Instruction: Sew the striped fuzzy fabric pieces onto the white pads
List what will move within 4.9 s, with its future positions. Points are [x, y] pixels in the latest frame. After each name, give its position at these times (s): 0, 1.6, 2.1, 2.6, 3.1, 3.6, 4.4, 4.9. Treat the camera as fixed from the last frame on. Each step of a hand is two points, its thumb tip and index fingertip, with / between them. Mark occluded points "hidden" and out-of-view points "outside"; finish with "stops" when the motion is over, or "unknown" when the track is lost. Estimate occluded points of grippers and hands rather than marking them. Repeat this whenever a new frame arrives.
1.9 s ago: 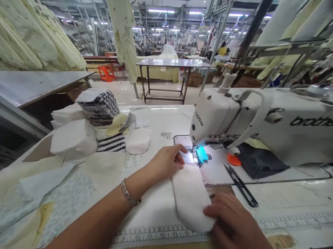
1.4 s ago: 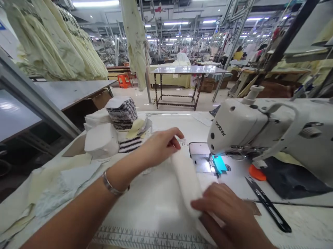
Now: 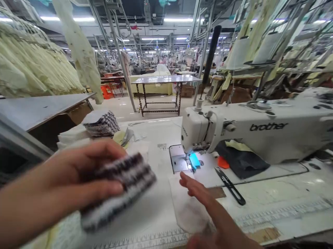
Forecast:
black-and-white striped fuzzy fabric piece: [121, 191] [188, 198] [188, 198] [187, 198] [187, 196] [191, 201] [188, 186] [184, 186]
left hand: [122, 182]/[121, 164] [181, 169]/[182, 165] [179, 171]/[181, 167] [177, 171]/[179, 170] [183, 167]/[184, 170] [194, 186]/[195, 178] [187, 167]/[191, 163] [182, 160]/[184, 163]
right hand: [188, 227]/[184, 188] [207, 209]/[200, 208] [206, 209]/[199, 207] [210, 208]/[200, 210] [210, 212]/[203, 212] [208, 214]/[206, 215] [207, 194]/[201, 196] [205, 197]/[199, 199]

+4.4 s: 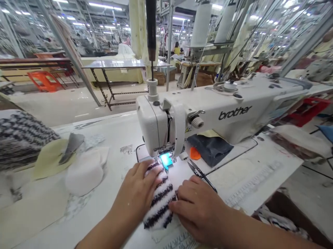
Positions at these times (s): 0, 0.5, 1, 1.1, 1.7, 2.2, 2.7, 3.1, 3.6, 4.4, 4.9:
black-and-white striped fuzzy fabric piece: [159, 197] [155, 197] [154, 198] [154, 200] [153, 202] [157, 200] [158, 195] [158, 193] [157, 184] [153, 167] [148, 164]
left hand: [156, 174]/[161, 167] [150, 165]/[153, 168] [150, 166]/[154, 170] [149, 169]/[157, 171] [148, 171]/[156, 172] [153, 171]/[162, 171] [155, 166]/[163, 168] [159, 173]/[164, 173] [163, 189]/[169, 185] [158, 175]/[163, 176] [157, 165]/[157, 168]
right hand: [179, 205]/[174, 208] [178, 208]/[172, 212] [175, 206]/[171, 212] [175, 207]/[171, 213] [174, 209]/[170, 215] [179, 208]/[173, 213] [177, 200]/[172, 205] [177, 201]/[172, 204] [178, 204]/[174, 205] [167, 181]/[169, 184] [170, 174]/[168, 174]

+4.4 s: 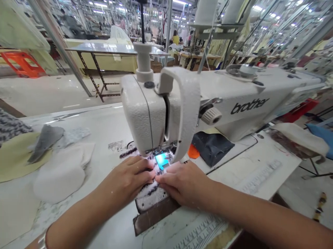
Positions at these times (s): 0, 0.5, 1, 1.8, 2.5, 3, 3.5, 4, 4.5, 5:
black-and-white striped fuzzy fabric piece: [146, 168] [141, 164] [133, 170] [137, 185] [137, 177] [137, 175] [135, 176] [138, 177] [141, 181] [144, 184]
left hand: [152, 178]/[157, 179] [150, 166]/[151, 168] [149, 164]/[148, 167] [125, 181]/[123, 188] [149, 177]/[157, 175] [153, 176]/[159, 173] [152, 175]/[159, 171] [152, 177]/[153, 180] [153, 173]/[156, 174] [151, 178]/[154, 178]
right hand: [162, 184]/[164, 187] [166, 176]/[163, 176] [172, 185]/[170, 183] [167, 186]/[162, 185] [164, 191]/[167, 190] [164, 190]/[165, 190] [163, 183]/[167, 187] [163, 179]/[165, 182] [166, 179]/[161, 177] [163, 176]/[160, 175]

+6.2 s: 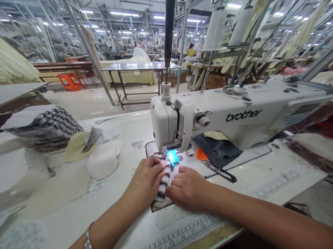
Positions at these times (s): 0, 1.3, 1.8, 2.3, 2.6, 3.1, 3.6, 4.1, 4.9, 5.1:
black-and-white striped fuzzy fabric piece: [162, 177] [160, 174] [161, 173] [162, 173] [164, 174] [163, 174] [164, 174] [163, 169] [156, 155] [153, 151]
left hand: [161, 170]/[170, 167] [167, 192]/[168, 192] [163, 187]/[169, 185] [167, 186]/[169, 190] [171, 181]/[177, 178] [169, 184]/[168, 186] [169, 180]/[171, 181] [169, 173]/[172, 167] [167, 163]/[168, 165] [164, 159]/[163, 163]
right hand: [171, 192]/[173, 194] [177, 194]/[179, 198] [172, 196]/[172, 186] [171, 193]/[180, 196] [172, 195]/[177, 195] [172, 194]/[171, 183] [176, 190]/[179, 194] [175, 182]/[179, 185] [175, 168]/[174, 169] [177, 167]/[172, 168]

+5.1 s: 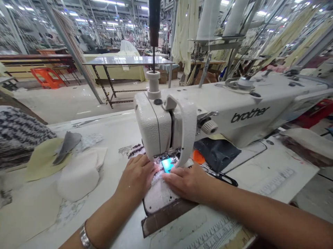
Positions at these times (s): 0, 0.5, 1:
left hand: [157, 167]/[156, 172] [151, 162]/[151, 169] [156, 172]/[155, 168]
right hand: [172, 177]/[166, 178] [170, 180]/[166, 179] [167, 185]/[163, 183]

